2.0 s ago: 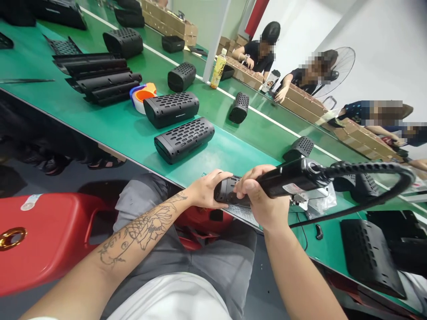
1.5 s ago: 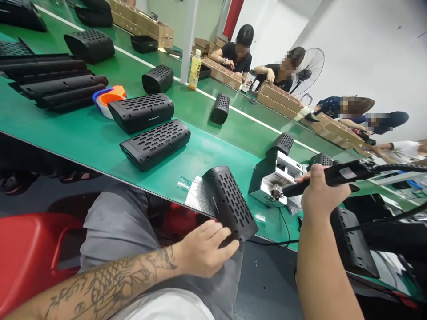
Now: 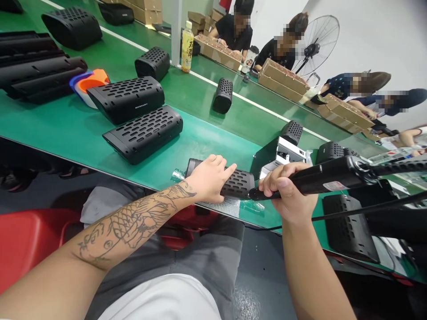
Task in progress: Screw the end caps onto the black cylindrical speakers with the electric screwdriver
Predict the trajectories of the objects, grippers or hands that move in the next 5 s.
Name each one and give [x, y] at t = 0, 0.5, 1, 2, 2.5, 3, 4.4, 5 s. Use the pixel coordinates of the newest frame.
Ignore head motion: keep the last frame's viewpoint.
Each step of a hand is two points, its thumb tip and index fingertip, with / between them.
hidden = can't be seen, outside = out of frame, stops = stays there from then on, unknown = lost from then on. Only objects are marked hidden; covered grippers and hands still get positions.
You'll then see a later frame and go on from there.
black electric screwdriver: [312, 180] [337, 177] [340, 178] [284, 174] [349, 168] [350, 177] [240, 167] [334, 171]
black cylindrical speaker: [222, 180] [222, 182] [220, 183] [215, 184] [219, 184] [215, 185] [199, 188] [242, 132]
left hand: [222, 196]/[233, 165] [222, 197]/[232, 165] [221, 173]/[217, 165] [223, 175]/[218, 170] [224, 175]/[219, 169] [218, 178]/[220, 167] [212, 177]/[215, 173] [226, 153]/[218, 129]
right hand: [275, 177]/[279, 186] [309, 160]/[306, 168] [316, 161]/[316, 170] [234, 178]/[244, 185] [326, 149]/[324, 162] [324, 160]/[322, 172] [204, 179]/[213, 173] [314, 158]/[312, 167]

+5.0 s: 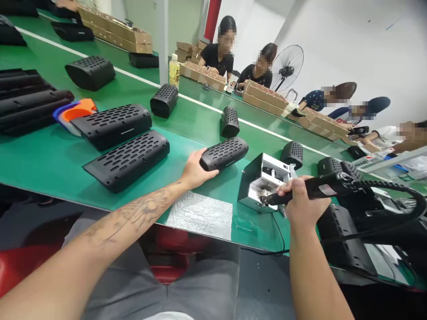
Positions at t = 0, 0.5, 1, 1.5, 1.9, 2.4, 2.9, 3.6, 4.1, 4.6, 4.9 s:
black electric screwdriver: [314, 188] [320, 196] [327, 205] [359, 250] [309, 223] [289, 215] [299, 204] [327, 224] [256, 207] [251, 207] [288, 217]
black cylindrical speaker: [224, 155] [264, 135] [264, 149] stops
black cylindrical speaker: [230, 122] [230, 122] [228, 122] [205, 196] [204, 205] [202, 205] [204, 204] stops
left hand: [215, 172]/[206, 149] [259, 147]/[249, 136] [232, 132]/[217, 121] [173, 210]/[182, 177] [171, 221]/[183, 186] [173, 223]/[184, 186] [175, 222]/[185, 186] [181, 224]/[185, 185] [183, 226]/[187, 185] [183, 226]/[186, 185] [183, 225]/[184, 189]

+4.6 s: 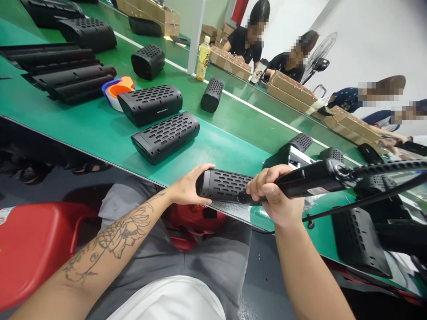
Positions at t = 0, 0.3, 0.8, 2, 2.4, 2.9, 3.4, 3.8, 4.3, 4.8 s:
black electric screwdriver: [300, 182] [338, 194] [341, 185] [274, 180] [356, 185] [349, 188] [360, 205] [337, 197] [339, 196] [347, 184]
black cylindrical speaker: [230, 187] [232, 188] [234, 188] [231, 188] [228, 193] [236, 197] [234, 187] stops
left hand: [209, 203]/[214, 167] [209, 202]/[213, 170] [213, 203]/[216, 170] [216, 207]/[217, 170] [223, 223]/[209, 194] [229, 211]/[250, 190] [234, 202]/[245, 173] [235, 202]/[245, 173] [236, 202]/[245, 173] [239, 177]/[230, 165]
right hand: [257, 184]/[263, 189] [310, 179]/[308, 181] [329, 168]/[328, 178] [223, 186]/[233, 189] [331, 167]/[316, 172] [339, 172]/[334, 181] [330, 197]/[320, 196] [303, 191]/[304, 195] [309, 188]/[305, 194] [333, 169]/[330, 178]

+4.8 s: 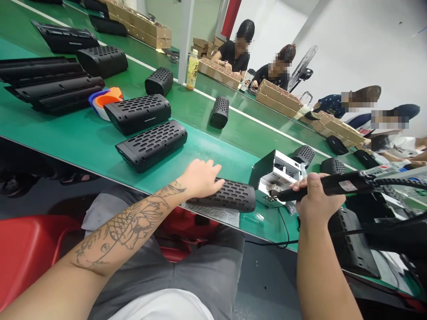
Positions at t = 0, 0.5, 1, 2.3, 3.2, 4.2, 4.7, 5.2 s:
black electric screwdriver: [324, 186] [297, 189] [281, 189] [323, 187] [245, 175] [327, 179] [333, 203] hidden
black cylindrical speaker: [222, 194] [220, 196] [216, 195] [219, 196] [207, 198] [222, 184] [262, 137] [268, 142]
black cylindrical speaker: [220, 112] [220, 112] [220, 112] [220, 112] [220, 112] [220, 112] [220, 112] [262, 102]
left hand: [225, 182]/[218, 170] [224, 182]/[210, 183] [224, 182]/[212, 183] [222, 181]/[210, 186] [215, 194]/[213, 194] [201, 199]/[207, 171] [263, 153]/[252, 136] [240, 129]/[225, 119]
right hand: [310, 172]/[310, 181] [261, 187]/[263, 184] [241, 190]/[248, 188] [309, 172]/[311, 182] [202, 183]/[214, 183] [314, 163]/[314, 172] [329, 198]/[322, 197] unknown

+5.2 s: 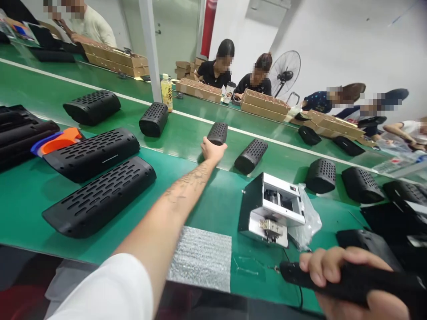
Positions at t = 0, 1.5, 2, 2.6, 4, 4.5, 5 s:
black electric screwdriver: hidden outside [338, 239] hidden [338, 228] outside hidden
black cylindrical speaker: [217, 135] [177, 272] [185, 267] [186, 267] [190, 269] [191, 269] [173, 274]
left hand: [223, 147]/[206, 138] [151, 282]/[170, 225] [157, 278]/[173, 224] [168, 274]/[174, 217] [174, 276]/[177, 226] [176, 279]/[179, 224] [179, 285]/[180, 226]

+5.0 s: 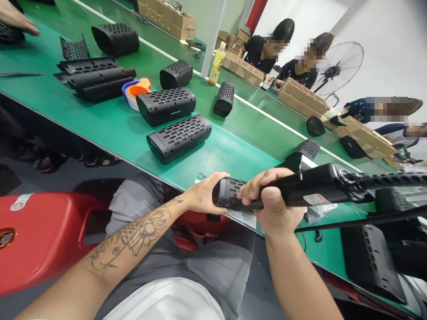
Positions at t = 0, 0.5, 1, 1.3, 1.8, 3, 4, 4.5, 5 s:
black electric screwdriver: [300, 189] [291, 190] [386, 193] [364, 198] [405, 231] [350, 208] [403, 212] [331, 191] [321, 190]
left hand: [225, 212]/[229, 176] [226, 212]/[229, 177] [226, 237]/[223, 212] [237, 227]/[263, 221] [241, 207]/[256, 179] [244, 207]/[256, 179] [249, 185]/[234, 179] stops
right hand: [263, 187]/[264, 185] [249, 196]/[254, 195] [365, 171]/[357, 178] [351, 181]/[345, 189] [382, 218]/[360, 211] [317, 204]/[315, 205] [381, 194]/[362, 200] [310, 186]/[294, 184] [286, 191]/[283, 190]

